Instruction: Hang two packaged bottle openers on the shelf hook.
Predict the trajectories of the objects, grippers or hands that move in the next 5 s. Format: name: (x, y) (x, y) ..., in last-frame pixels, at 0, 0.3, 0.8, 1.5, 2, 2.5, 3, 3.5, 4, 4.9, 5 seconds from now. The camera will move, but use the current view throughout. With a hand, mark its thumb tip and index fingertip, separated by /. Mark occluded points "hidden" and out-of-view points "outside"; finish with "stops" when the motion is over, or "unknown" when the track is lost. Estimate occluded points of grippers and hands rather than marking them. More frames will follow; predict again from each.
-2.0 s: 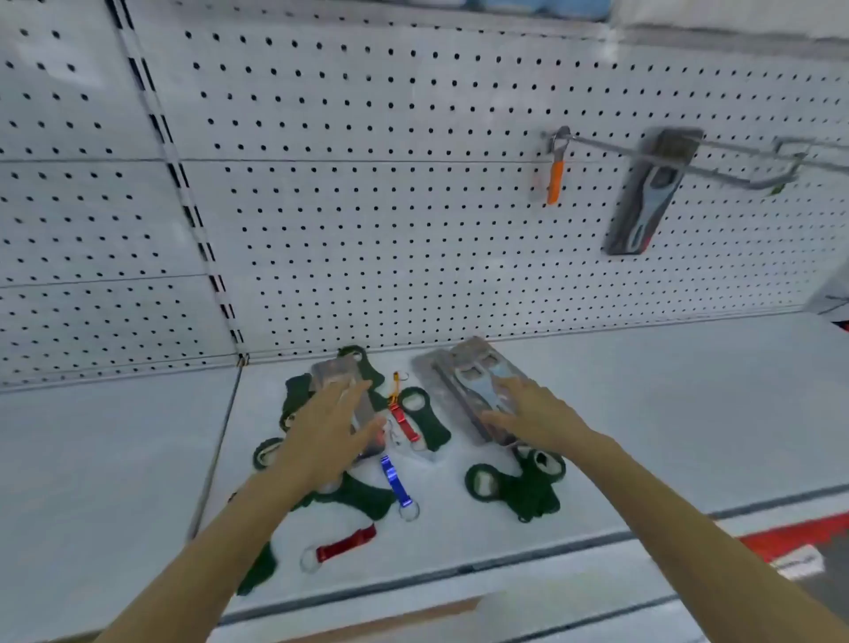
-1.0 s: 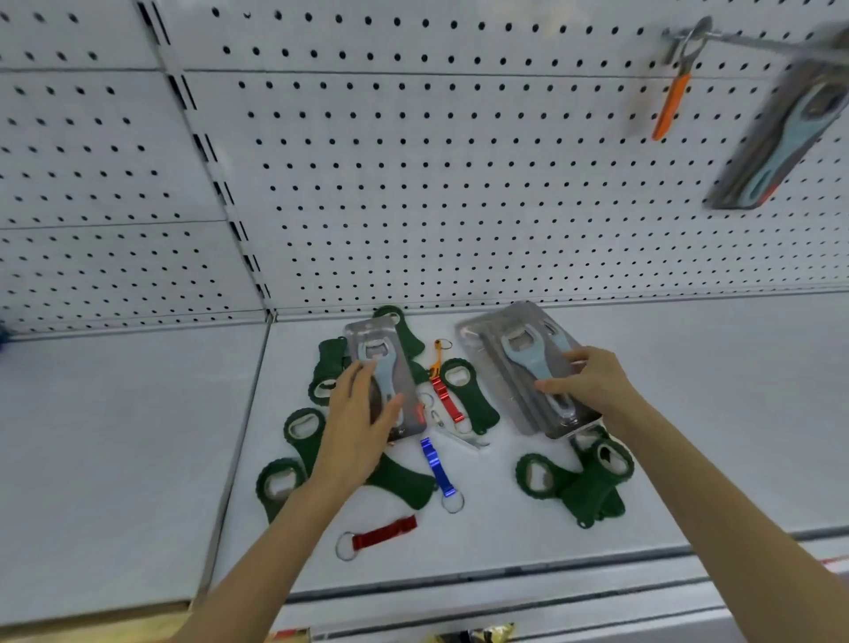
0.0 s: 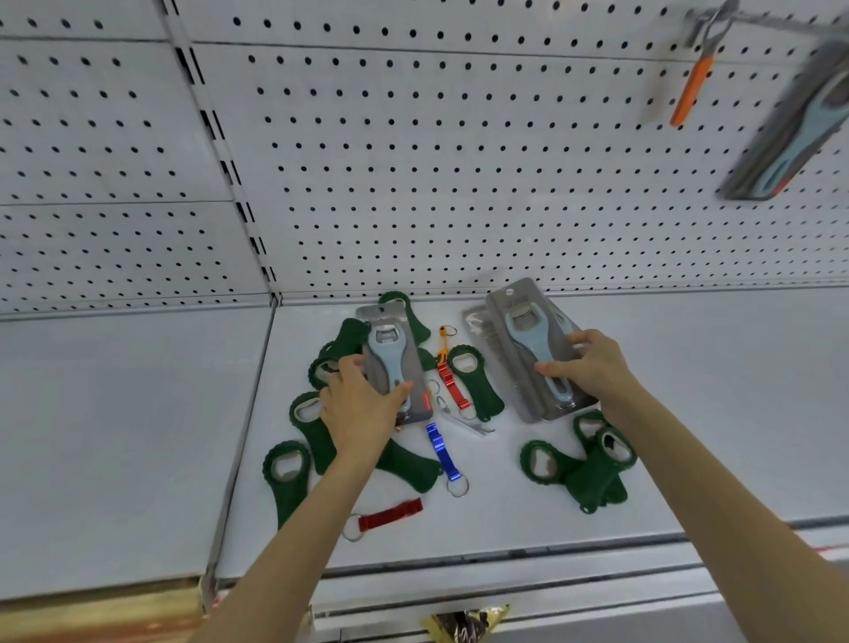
packaged light-blue bottle opener: (395, 363) (404, 365) (412, 357) (453, 335) (684, 402) outside outside outside outside outside outside
packaged light-blue bottle opener: (539, 347) (543, 347) (548, 346) (590, 363) outside outside outside outside outside outside outside
left hand: (408, 381)/(358, 358) (412, 384)/(370, 352) (413, 377)/(382, 333) (451, 367)/(441, 341) (674, 458)/(660, 406) outside outside outside outside outside outside
right hand: (533, 366)/(561, 343) (536, 366)/(565, 343) (543, 368)/(573, 346) (588, 374)/(586, 360) (816, 446)/(780, 417) outside outside outside outside outside outside

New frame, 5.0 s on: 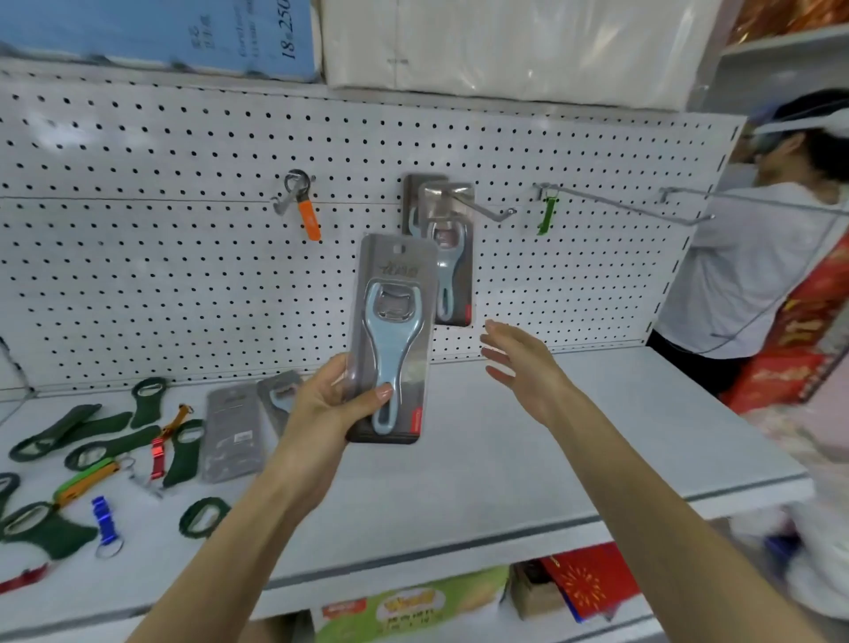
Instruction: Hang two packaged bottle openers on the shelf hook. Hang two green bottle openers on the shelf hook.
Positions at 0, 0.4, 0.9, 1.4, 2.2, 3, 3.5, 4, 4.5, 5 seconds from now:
packaged light-blue bottle opener: (391, 338) (457, 316) (484, 309) (480, 310) (451, 271) (445, 275) stops
left hand: (392, 396)/(390, 360) (458, 385)/(452, 345) (484, 369)/(472, 336) (481, 358)/(477, 336) (448, 324)/(434, 320) (308, 423)/(285, 369) (123, 437)/(128, 393) (65, 465)/(101, 433) (89, 439)/(101, 427) (92, 435)/(104, 432)
right hand: (486, 322)/(481, 325) (477, 338)/(476, 333) (499, 328)/(496, 327) (492, 312)/(499, 323) (459, 269)/(465, 278) (389, 401)/(409, 346) (224, 431)/(260, 410) (172, 446)/(205, 404) (181, 456)/(202, 415) (177, 451)/(196, 414)

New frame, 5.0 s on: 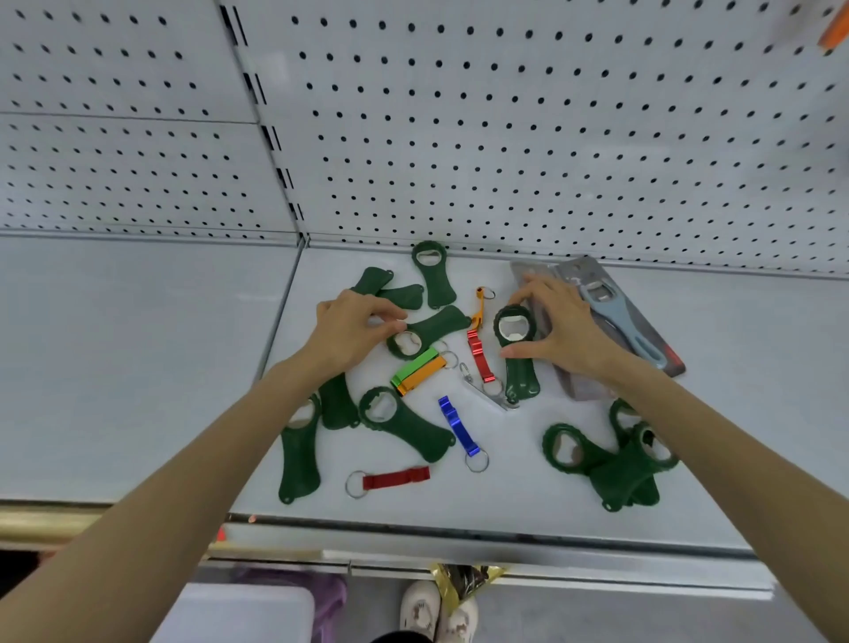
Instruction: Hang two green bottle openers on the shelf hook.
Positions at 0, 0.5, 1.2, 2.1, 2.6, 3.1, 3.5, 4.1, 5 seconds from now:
green bottle opener: (517, 351) (513, 341) (378, 316) (340, 329) (334, 316) (437, 315) (781, 507) hidden outside
green bottle opener: (428, 331) (428, 331) (428, 331) (423, 332) (420, 307) (552, 318) outside hidden outside
left hand: (401, 314)/(405, 309) (442, 314)/(443, 303) (380, 337)/(386, 337) (342, 347)/(348, 346) (336, 331)/(347, 333) (414, 313)/(454, 319) (729, 481)/(788, 493) unknown
right hand: (501, 353)/(509, 308) (502, 311)/(512, 296) (425, 301)/(429, 294) (418, 340)/(423, 322) (416, 315)/(424, 297) (553, 320)/(557, 306) outside unknown

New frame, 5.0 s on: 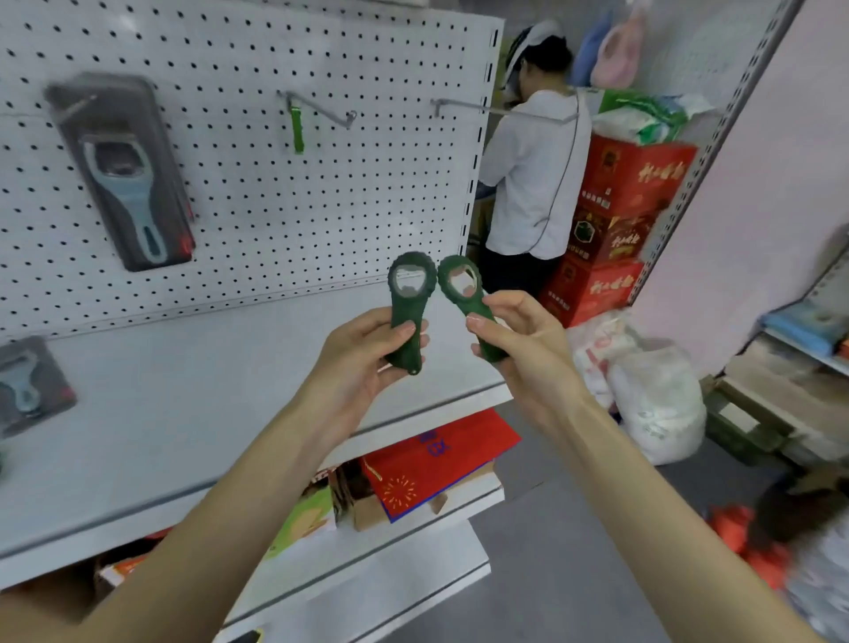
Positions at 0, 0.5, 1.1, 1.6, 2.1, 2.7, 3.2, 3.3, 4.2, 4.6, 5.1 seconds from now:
green bottle opener: (409, 312) (487, 216) (550, 184) (532, 171) (505, 173) (486, 173) (537, 180) (562, 177) (573, 150) (555, 152) (535, 147)
green bottle opener: (472, 306) (587, 179) (604, 156) (574, 145) (534, 154) (510, 151) (503, 142) stops
left hand: (413, 327)/(420, 317) (480, 233)/(476, 224) (542, 207)/(538, 199) (524, 192)/(521, 186) (500, 194)/(496, 189) (480, 196)/(479, 190) (529, 204)/(530, 202) (551, 204)/(553, 201) (533, 169)/(537, 166) (528, 135)/(523, 122) (517, 139)/(518, 115)
right hand: (466, 321)/(482, 305) (598, 193)/(604, 171) (619, 162)/(623, 150) (591, 151)/(586, 149) (555, 154)/(543, 156) (523, 156)/(513, 162) (555, 182)/(529, 190) (579, 173)/(542, 184) (568, 155)/(557, 163) (547, 165)/(539, 177) (529, 156)/(526, 171)

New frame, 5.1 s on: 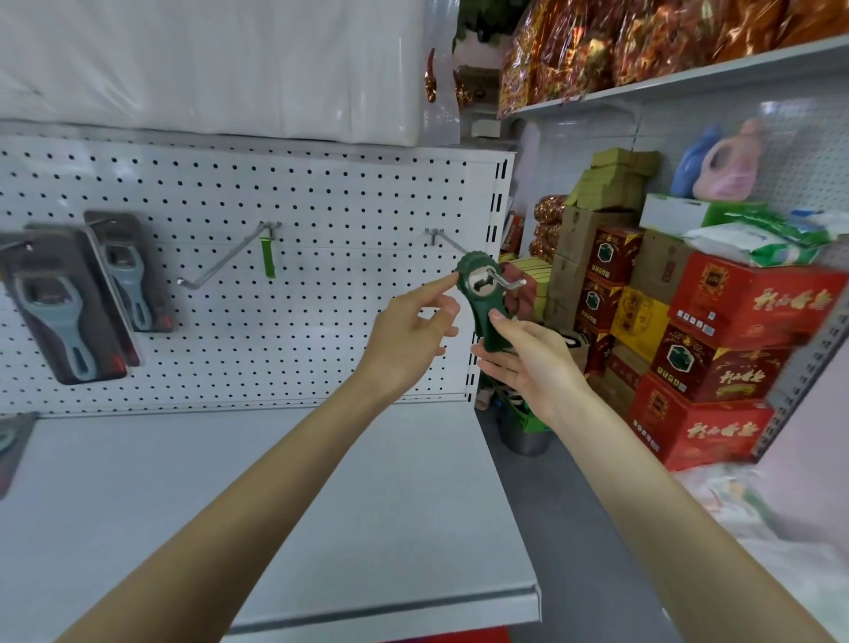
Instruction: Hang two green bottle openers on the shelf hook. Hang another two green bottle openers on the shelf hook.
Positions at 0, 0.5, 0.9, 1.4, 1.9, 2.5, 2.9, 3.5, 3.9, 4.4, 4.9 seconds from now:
left hand: (450, 298)/(461, 268) (436, 344)/(428, 314) (290, 474)/(280, 396) outside outside outside outside outside outside outside outside
right hand: (488, 312)/(487, 327) (488, 349)/(488, 367) (373, 459)/(397, 394) outside/(35, 467) outside outside outside outside outside outside outside

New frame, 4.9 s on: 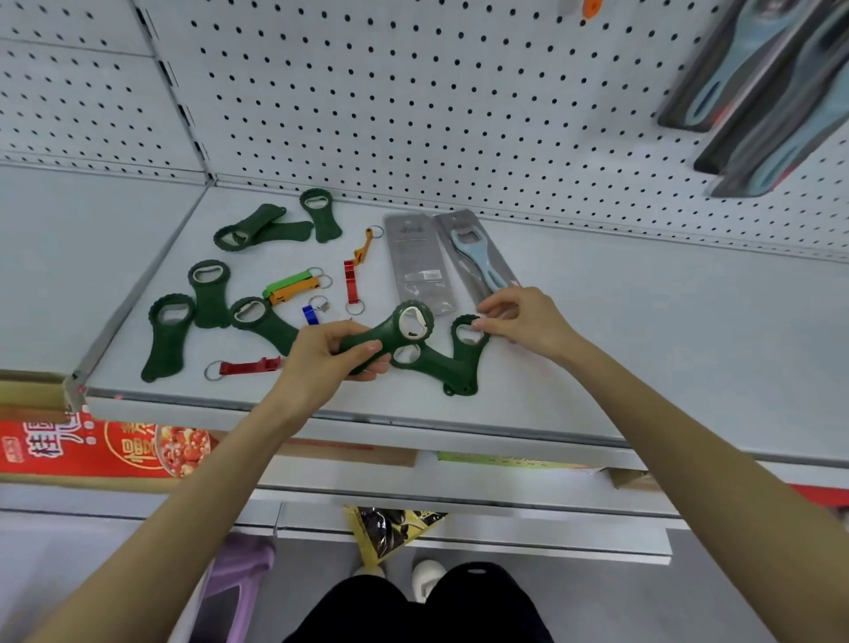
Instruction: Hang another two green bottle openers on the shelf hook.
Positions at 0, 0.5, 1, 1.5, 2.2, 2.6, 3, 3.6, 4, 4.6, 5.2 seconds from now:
green bottle opener: (387, 334) (397, 326) (414, 286) (474, 292) (668, 415) outside outside outside outside outside outside
green bottle opener: (466, 354) (465, 353) (485, 293) (517, 326) (755, 456) outside outside outside outside outside outside
left hand: (375, 342)/(384, 336) (384, 336)/(393, 330) (405, 300)/(416, 290) (459, 310)/(480, 306) (687, 466)/(674, 432) outside outside outside outside outside outside
right hand: (471, 324)/(475, 311) (468, 319)/(472, 317) (509, 264)/(504, 258) (569, 314)/(561, 307) (788, 414)/(759, 402) outside outside outside outside outside outside

